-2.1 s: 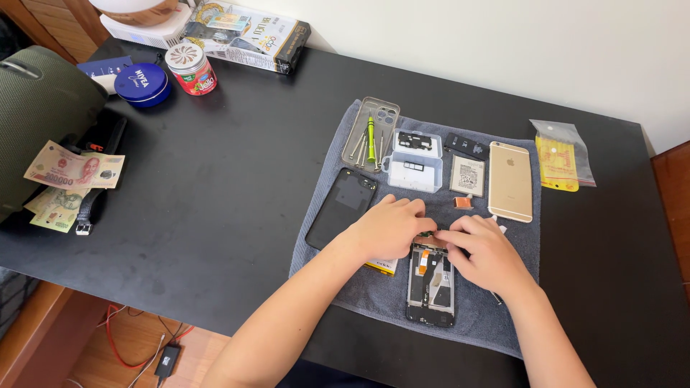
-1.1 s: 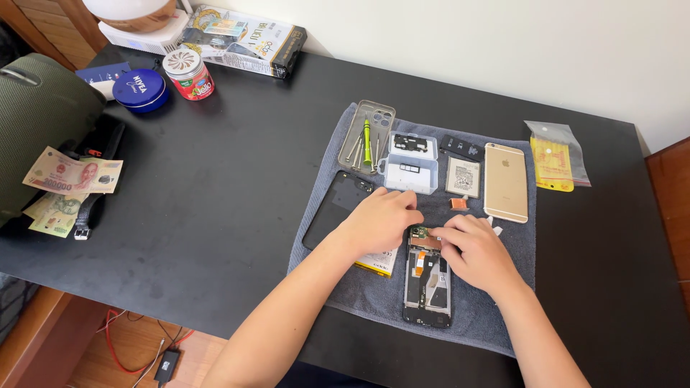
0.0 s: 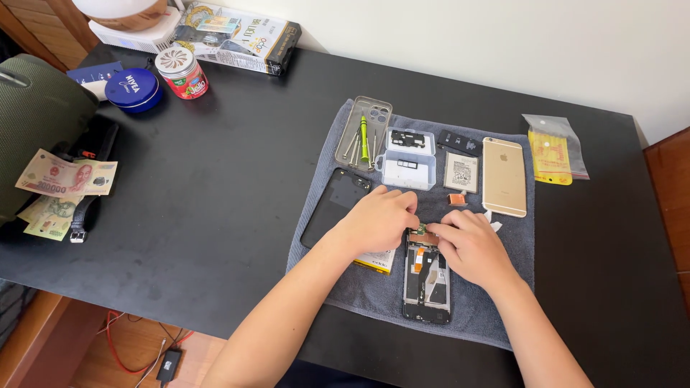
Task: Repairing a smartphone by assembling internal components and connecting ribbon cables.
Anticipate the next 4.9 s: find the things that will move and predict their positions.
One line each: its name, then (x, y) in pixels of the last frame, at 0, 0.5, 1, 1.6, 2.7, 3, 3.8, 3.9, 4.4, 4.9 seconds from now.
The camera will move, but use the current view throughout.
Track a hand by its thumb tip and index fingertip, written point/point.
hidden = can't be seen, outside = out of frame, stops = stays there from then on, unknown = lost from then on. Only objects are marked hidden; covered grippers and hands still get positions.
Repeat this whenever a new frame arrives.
left hand: (399, 225)/(408, 232) (399, 224)/(410, 230) (406, 226)/(411, 229) (423, 248)/(420, 247) (419, 246)/(417, 246) (414, 246)/(414, 246) (413, 246)/(406, 250) (414, 247)/(407, 250) (415, 248)/(407, 253) (417, 249)/(414, 252)
right hand: (443, 236)/(431, 231) (443, 234)/(430, 230) (465, 232)/(455, 228) (441, 248)/(437, 250) (441, 247)/(436, 249) (441, 247)/(437, 251) (443, 249)/(439, 249) (443, 250)/(438, 249) (441, 248)/(437, 249) (441, 251)/(433, 244)

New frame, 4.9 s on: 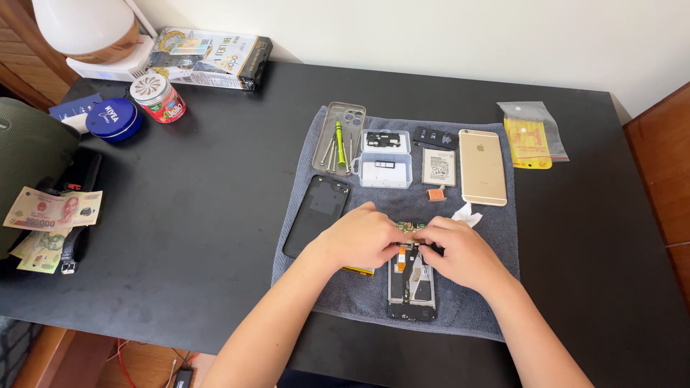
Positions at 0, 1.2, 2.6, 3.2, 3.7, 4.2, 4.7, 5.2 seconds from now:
left hand: (397, 249)/(395, 252) (390, 249)/(379, 255) (396, 250)/(383, 256) (395, 249)/(382, 254) (397, 249)/(385, 257) (399, 243)/(390, 246) (392, 241)/(385, 247) (395, 243)/(392, 243)
right hand: (424, 248)/(415, 242) (421, 248)/(411, 247) (417, 250)/(415, 258) (425, 247)/(420, 249) (422, 247)/(420, 249) (433, 245)/(425, 238) stops

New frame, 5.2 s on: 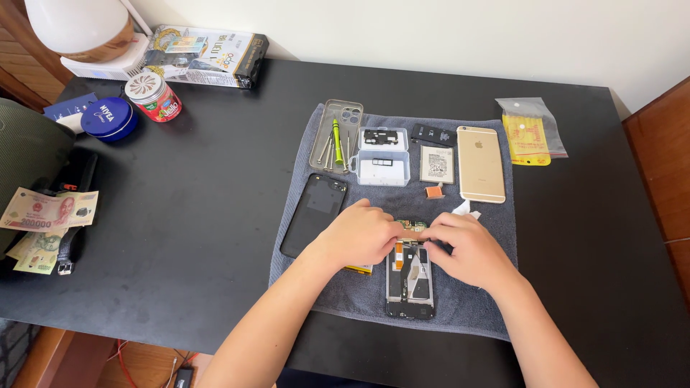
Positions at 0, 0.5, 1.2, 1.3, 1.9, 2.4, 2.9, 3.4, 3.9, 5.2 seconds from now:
left hand: (393, 241)/(390, 241) (399, 248)/(412, 246) (399, 251)/(399, 253) (400, 251)/(400, 252) (401, 253)/(403, 253) (398, 245)/(392, 250) (400, 252)/(398, 254) (401, 257)/(401, 254) (395, 250)/(396, 254) (399, 250)/(396, 252)

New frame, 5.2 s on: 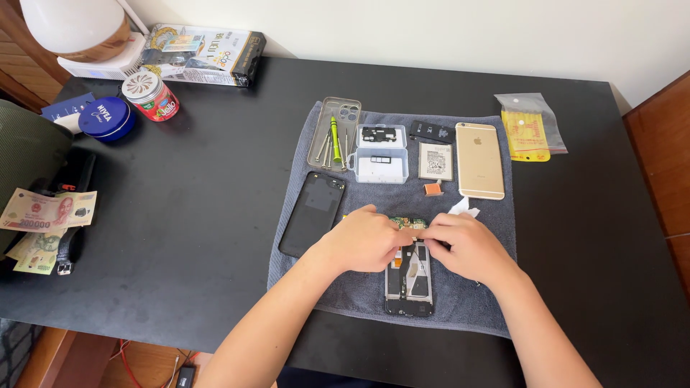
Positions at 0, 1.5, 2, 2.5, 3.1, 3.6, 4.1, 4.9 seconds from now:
right hand: (428, 239)/(423, 244) (413, 240)/(419, 237) (420, 240)/(418, 236) stops

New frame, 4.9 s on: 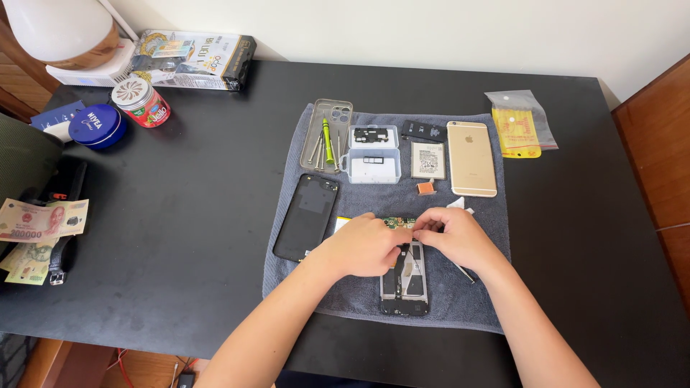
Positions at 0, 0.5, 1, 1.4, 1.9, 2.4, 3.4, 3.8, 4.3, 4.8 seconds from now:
left hand: (397, 251)/(398, 248) (395, 246)/(403, 248) (390, 231)/(391, 234) (387, 234)/(380, 224) (387, 239)/(382, 221) (387, 247)/(380, 223) (388, 250)/(384, 220) (398, 250)/(411, 215) (396, 240)/(412, 210) (394, 237)/(408, 213)
right hand: (416, 237)/(413, 233) (417, 238)/(413, 233) (414, 237)/(412, 232) (422, 242)/(416, 232) (427, 249)/(431, 234) (416, 249)/(424, 226) (413, 254)/(418, 224) (415, 250)/(420, 218) (419, 242)/(417, 208) (417, 241)/(416, 206)

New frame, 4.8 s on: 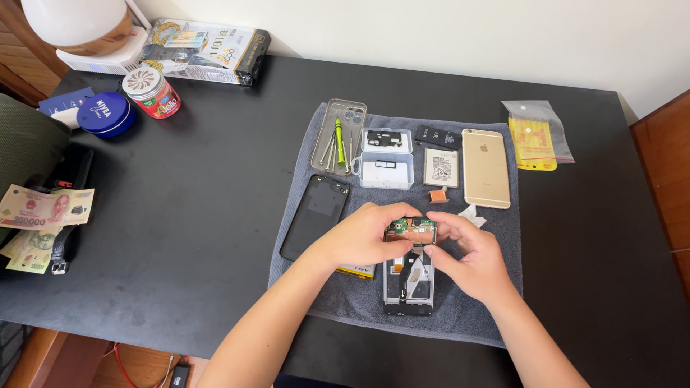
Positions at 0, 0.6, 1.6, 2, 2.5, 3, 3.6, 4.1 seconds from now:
left hand: (406, 246)/(422, 222) (407, 245)/(421, 222) (415, 252)/(420, 234) (415, 254)/(419, 234) (417, 254)/(421, 236) (420, 256)/(423, 238) (422, 254)/(423, 238) (415, 256)/(419, 230)

